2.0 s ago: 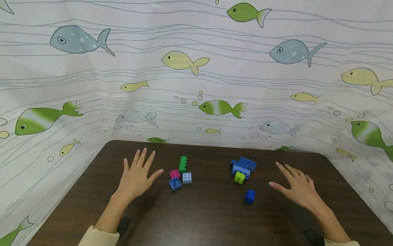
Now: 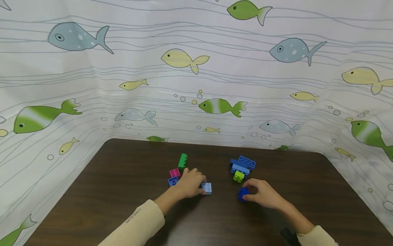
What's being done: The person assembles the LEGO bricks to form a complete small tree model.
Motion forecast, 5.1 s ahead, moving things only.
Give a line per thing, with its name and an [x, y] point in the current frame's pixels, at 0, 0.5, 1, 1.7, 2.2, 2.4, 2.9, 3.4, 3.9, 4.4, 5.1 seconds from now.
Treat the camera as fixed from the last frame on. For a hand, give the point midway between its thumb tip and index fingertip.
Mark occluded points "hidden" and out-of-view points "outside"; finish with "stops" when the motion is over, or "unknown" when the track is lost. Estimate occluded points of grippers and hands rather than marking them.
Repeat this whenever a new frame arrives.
pale blue square brick: [207, 188] [216, 191] [216, 195] stops
dark blue square brick: [243, 194] [228, 188] [216, 188] stops
medium blue square brick: [173, 182] [173, 182] [173, 182] [173, 182] [173, 182] [173, 182] [173, 182] [173, 182] [175, 183] [176, 184] [204, 181]
left hand: [202, 190] [211, 194] [210, 194] [210, 194] [211, 193] [212, 189] [212, 189] [205, 182] [176, 181] [174, 185] [199, 182]
right hand: [240, 195] [228, 188] [216, 189] stops

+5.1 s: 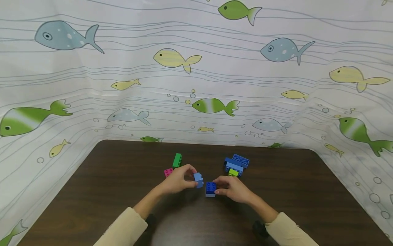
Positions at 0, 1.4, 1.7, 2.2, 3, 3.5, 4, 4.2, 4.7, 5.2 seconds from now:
medium blue square brick: [198, 180] [211, 185] stops
left hand: [194, 181] [208, 187] stops
right hand: [211, 190] [211, 191] [211, 192] [211, 193] [209, 187] [209, 187] [226, 174] [236, 170] stops

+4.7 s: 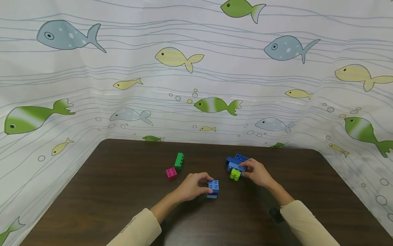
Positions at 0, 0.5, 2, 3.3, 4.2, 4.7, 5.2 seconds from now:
light blue long brick: [236, 167] [237, 168] [224, 183] stops
right hand: [239, 171] [240, 171] [227, 181] [226, 184] stops

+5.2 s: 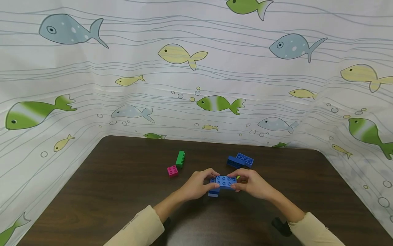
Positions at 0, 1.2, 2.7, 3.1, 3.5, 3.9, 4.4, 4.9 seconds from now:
green long brick: [180, 159] [180, 159] [181, 159] [189, 164] [188, 166] [189, 166] [199, 173] [203, 179]
left hand: [217, 183] [216, 183] [177, 162] [182, 166] [183, 164] [185, 168] [193, 173] [197, 180]

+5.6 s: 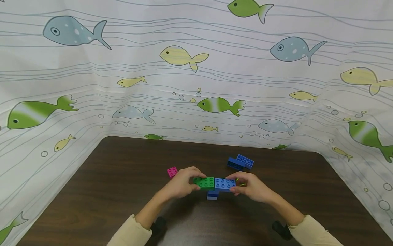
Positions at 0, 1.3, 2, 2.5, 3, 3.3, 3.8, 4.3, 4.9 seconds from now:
right hand: [226, 187] [225, 186] [225, 186] [222, 184] [222, 185] [228, 180] [225, 185] [237, 165] [241, 166]

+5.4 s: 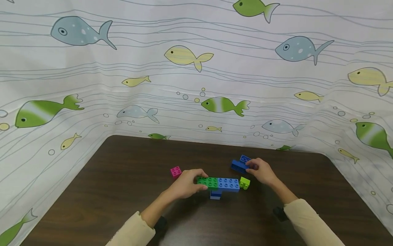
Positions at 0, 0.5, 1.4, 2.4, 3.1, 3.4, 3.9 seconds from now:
dark blue long brick: [240, 166] [243, 169] [244, 172] [229, 178] [225, 180] stops
left hand: [204, 185] [204, 185] [204, 186] [204, 185] [205, 185] [206, 183] [213, 180]
right hand: [245, 169] [248, 171] [247, 175] [232, 179] [227, 182] stops

